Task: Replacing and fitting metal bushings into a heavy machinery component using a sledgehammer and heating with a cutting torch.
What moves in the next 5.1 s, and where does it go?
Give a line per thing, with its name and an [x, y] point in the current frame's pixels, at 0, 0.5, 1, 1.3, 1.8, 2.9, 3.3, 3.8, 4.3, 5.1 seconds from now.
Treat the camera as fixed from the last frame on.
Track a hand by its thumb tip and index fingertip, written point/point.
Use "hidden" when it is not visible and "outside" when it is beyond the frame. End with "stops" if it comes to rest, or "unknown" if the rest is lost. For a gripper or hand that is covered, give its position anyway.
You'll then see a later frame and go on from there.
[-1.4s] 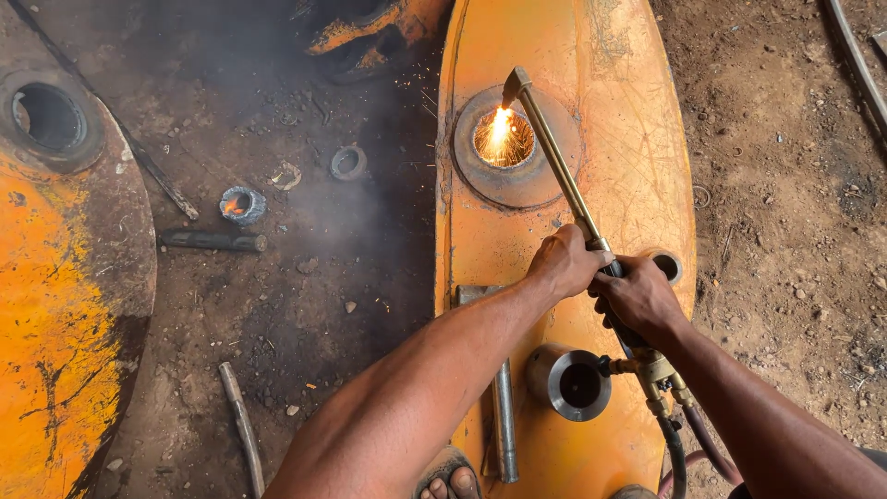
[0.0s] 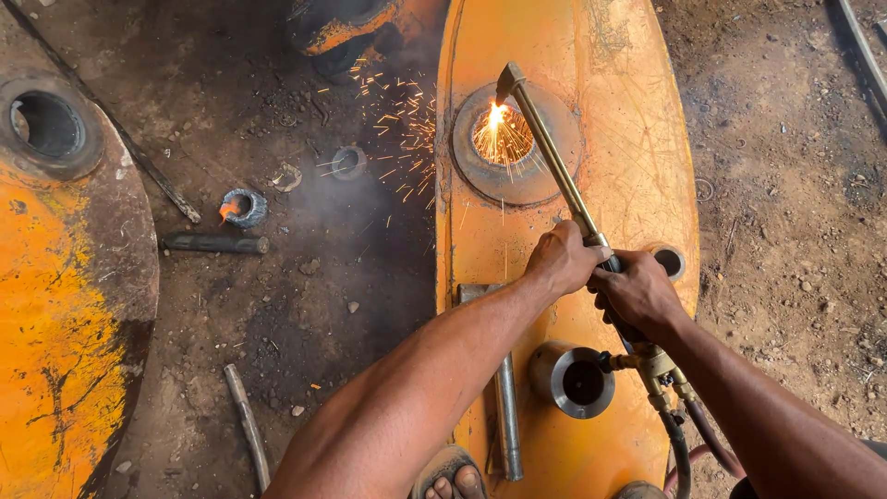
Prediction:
left hand: [608, 252]/[592, 257] [610, 253]/[593, 253] [610, 252]/[594, 258] [609, 252]/[594, 254] [608, 252]/[571, 240] [603, 253]/[575, 236] [604, 252]/[578, 237] [602, 252]/[576, 237] stops

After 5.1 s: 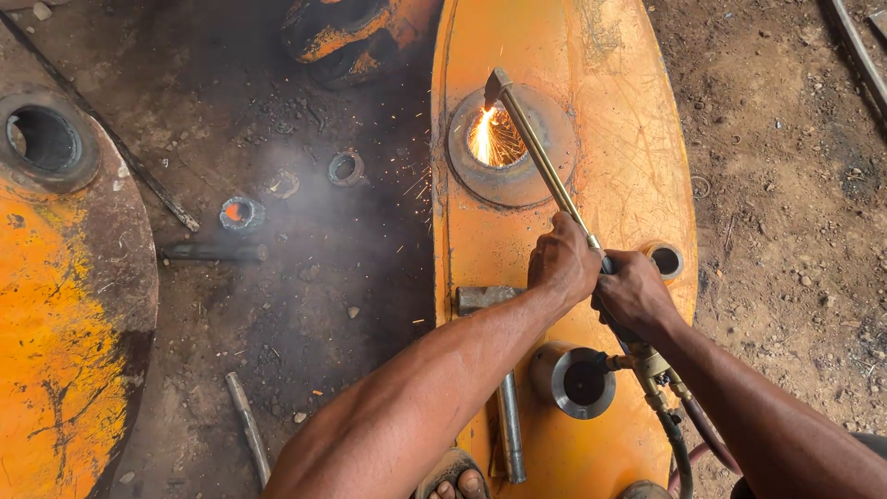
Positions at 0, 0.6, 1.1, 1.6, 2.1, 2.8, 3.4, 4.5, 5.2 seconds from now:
left hand: [597, 249]/[568, 234] [595, 251]/[568, 235] [595, 251]/[570, 234] [594, 251]/[570, 236] [595, 251]/[571, 233] [593, 251]/[566, 235] [595, 249]/[567, 245] [550, 264]/[552, 252] [541, 267]/[550, 256]

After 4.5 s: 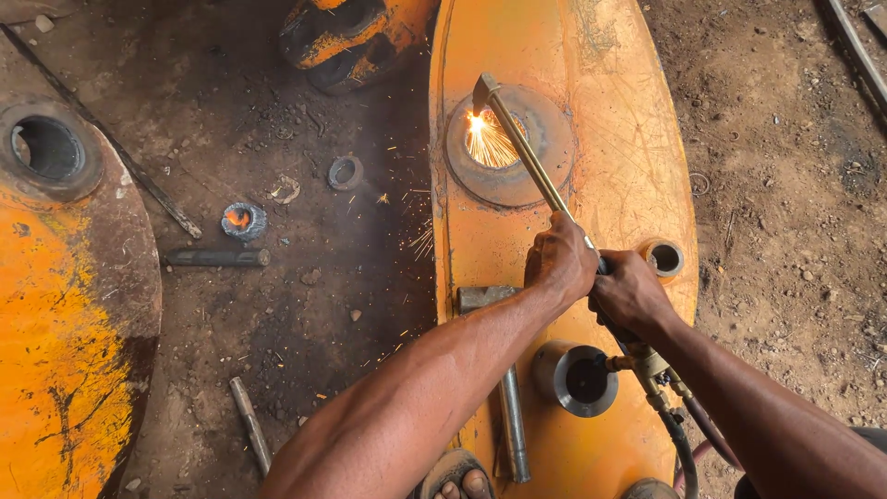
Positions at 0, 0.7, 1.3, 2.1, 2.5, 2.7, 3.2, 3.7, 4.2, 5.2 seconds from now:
brass cutting torch with hoses: [588, 243] [591, 245] [591, 247] [592, 248] [607, 235] [603, 229] [618, 266] stops
left hand: [548, 263]/[550, 251] [540, 266]/[549, 255] [541, 274]/[549, 262] [558, 262]/[554, 250] [620, 242]/[580, 226] [632, 229]/[599, 254] [645, 279]/[635, 283] stops
right hand: [576, 272]/[587, 286] [578, 273]/[590, 288] [580, 274]/[588, 288] [580, 278]/[588, 289] [598, 277]/[594, 271] [604, 274]/[597, 268] [630, 302]/[616, 289] [626, 299]/[618, 300] stops

